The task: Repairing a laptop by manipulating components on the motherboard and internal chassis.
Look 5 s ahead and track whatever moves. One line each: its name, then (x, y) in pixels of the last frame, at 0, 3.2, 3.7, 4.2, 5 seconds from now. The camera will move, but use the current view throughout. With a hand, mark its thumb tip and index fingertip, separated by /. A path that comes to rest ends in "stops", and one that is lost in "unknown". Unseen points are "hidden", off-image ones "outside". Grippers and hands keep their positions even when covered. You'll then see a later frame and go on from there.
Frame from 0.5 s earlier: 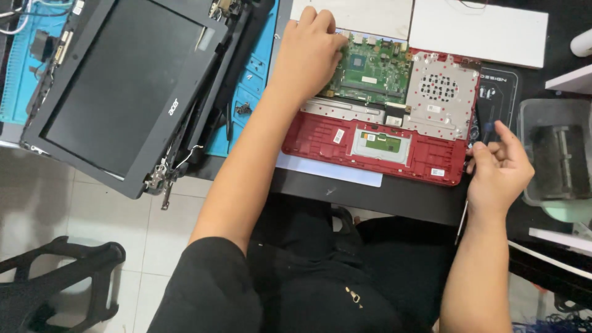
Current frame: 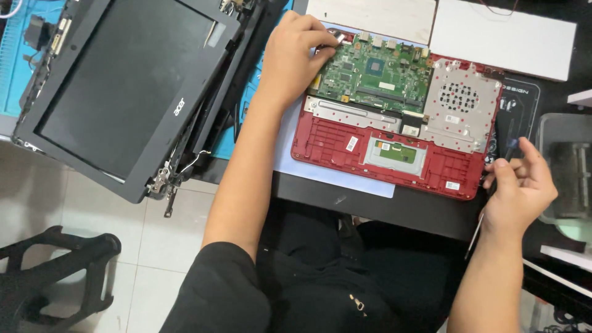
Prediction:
small power jack cable with white connector: (338, 37) hidden hidden hidden (330, 49)
left hand: (331, 52)/(333, 42) (324, 68)/(332, 46) (322, 54)/(333, 42) (330, 47)/(330, 41) (326, 55)/(328, 51)

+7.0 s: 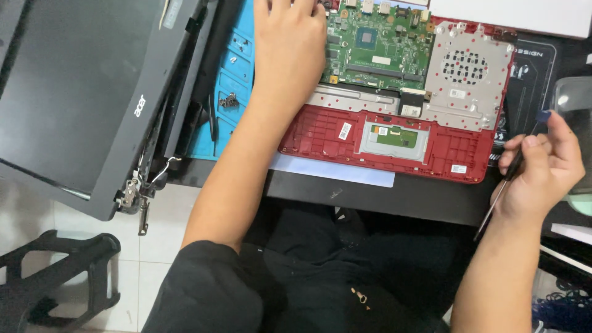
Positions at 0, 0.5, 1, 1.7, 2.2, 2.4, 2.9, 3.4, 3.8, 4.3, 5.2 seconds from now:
black screwdriver with blue cap: (514, 165) (515, 165) (517, 170) (516, 170) (517, 170) (517, 173) (523, 172) stops
left hand: (315, 24)/(315, 15) (313, 27)/(316, 25) (315, 23)/(321, 15) (313, 22)/(317, 13) (313, 21)/(318, 17) (312, 29)/(320, 19) (316, 31)/(323, 12) (313, 31)/(321, 11) (316, 41)/(320, 12) (329, 50)/(321, 21) (349, 62)/(321, 31)
right hand: (530, 136)/(545, 118) (530, 139)/(544, 120) (537, 138)/(551, 117) (533, 144)/(544, 128) (537, 145)/(547, 127) (535, 144)/(545, 127) (542, 145)/(553, 126) (547, 145)/(560, 127) (546, 147)/(557, 129) (545, 146)/(557, 128) (541, 148)/(551, 126)

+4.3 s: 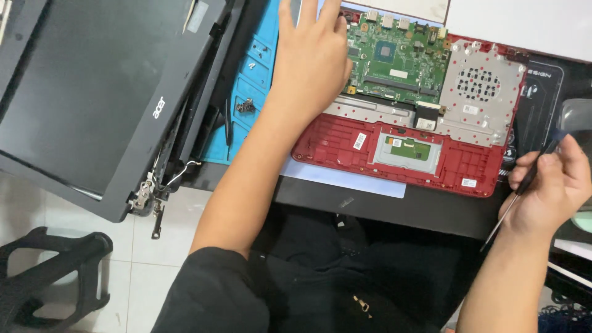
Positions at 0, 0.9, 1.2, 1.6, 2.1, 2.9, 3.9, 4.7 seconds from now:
black screwdriver with blue cap: (525, 181) (526, 177) (525, 177) (527, 174) (534, 171) (531, 171) (530, 166) (527, 174)
left hand: (342, 53)/(336, 23) (362, 65)/(336, 33) (366, 59)/(343, 13) (344, 75)/(342, 24) (320, 116)/(310, 82) (310, 107)/(306, 85) (307, 72)/(299, 73) (448, 193)/(458, 135)
right hand: (549, 156)/(562, 139) (545, 157)/(556, 137) (548, 154)/(560, 138) (554, 148)/(565, 131) (558, 143)/(572, 125) (552, 144)/(567, 129) stops

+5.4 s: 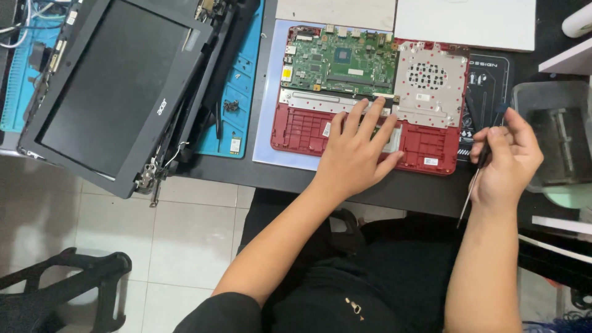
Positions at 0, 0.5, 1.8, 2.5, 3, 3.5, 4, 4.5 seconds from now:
left hand: (400, 153)/(391, 115) (394, 149)/(385, 111) (336, 135)/(313, 97) (309, 89)/(304, 90) (304, 105)/(299, 91) (300, 123)/(291, 99) (303, 125)/(291, 90) (257, 116)/(253, 99)

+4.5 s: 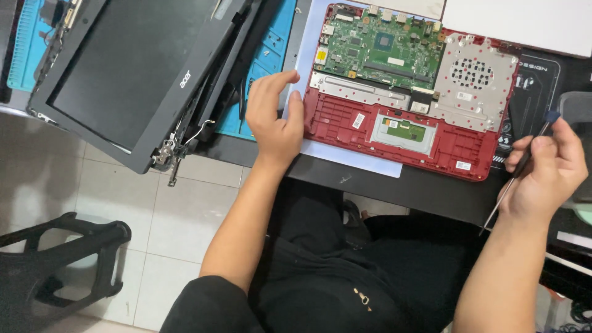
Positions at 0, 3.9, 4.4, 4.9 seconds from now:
black screwdriver with blue cap: (521, 165) (533, 83) stops
left hand: (294, 94)/(293, 75) (339, 156)/(337, 138) (377, 172)/(358, 130) (371, 152)/(374, 142)

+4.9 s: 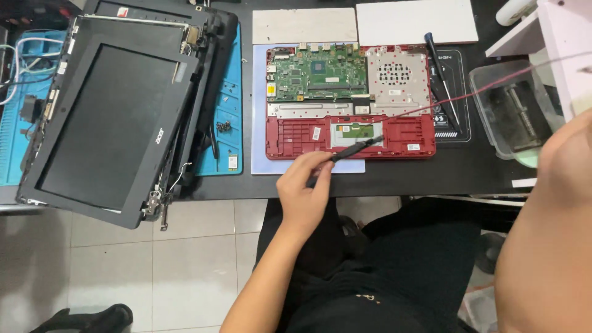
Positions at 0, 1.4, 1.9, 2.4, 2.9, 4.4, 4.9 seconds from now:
black wired laptop speaker with plug: (353, 149) (296, 148) (339, 213) (384, 285) (351, 310) (375, 275) (272, 196)
black wired laptop speaker: hidden (458, 124) (461, 122) (364, 225) (355, 286) (387, 242) (470, 206)
left hand: (328, 163)/(327, 154) (278, 160)/(277, 154) (315, 211)/(322, 204) (361, 282)/(378, 240) (340, 310)/(350, 285) (369, 271)/(377, 256) (285, 203)/(287, 192)

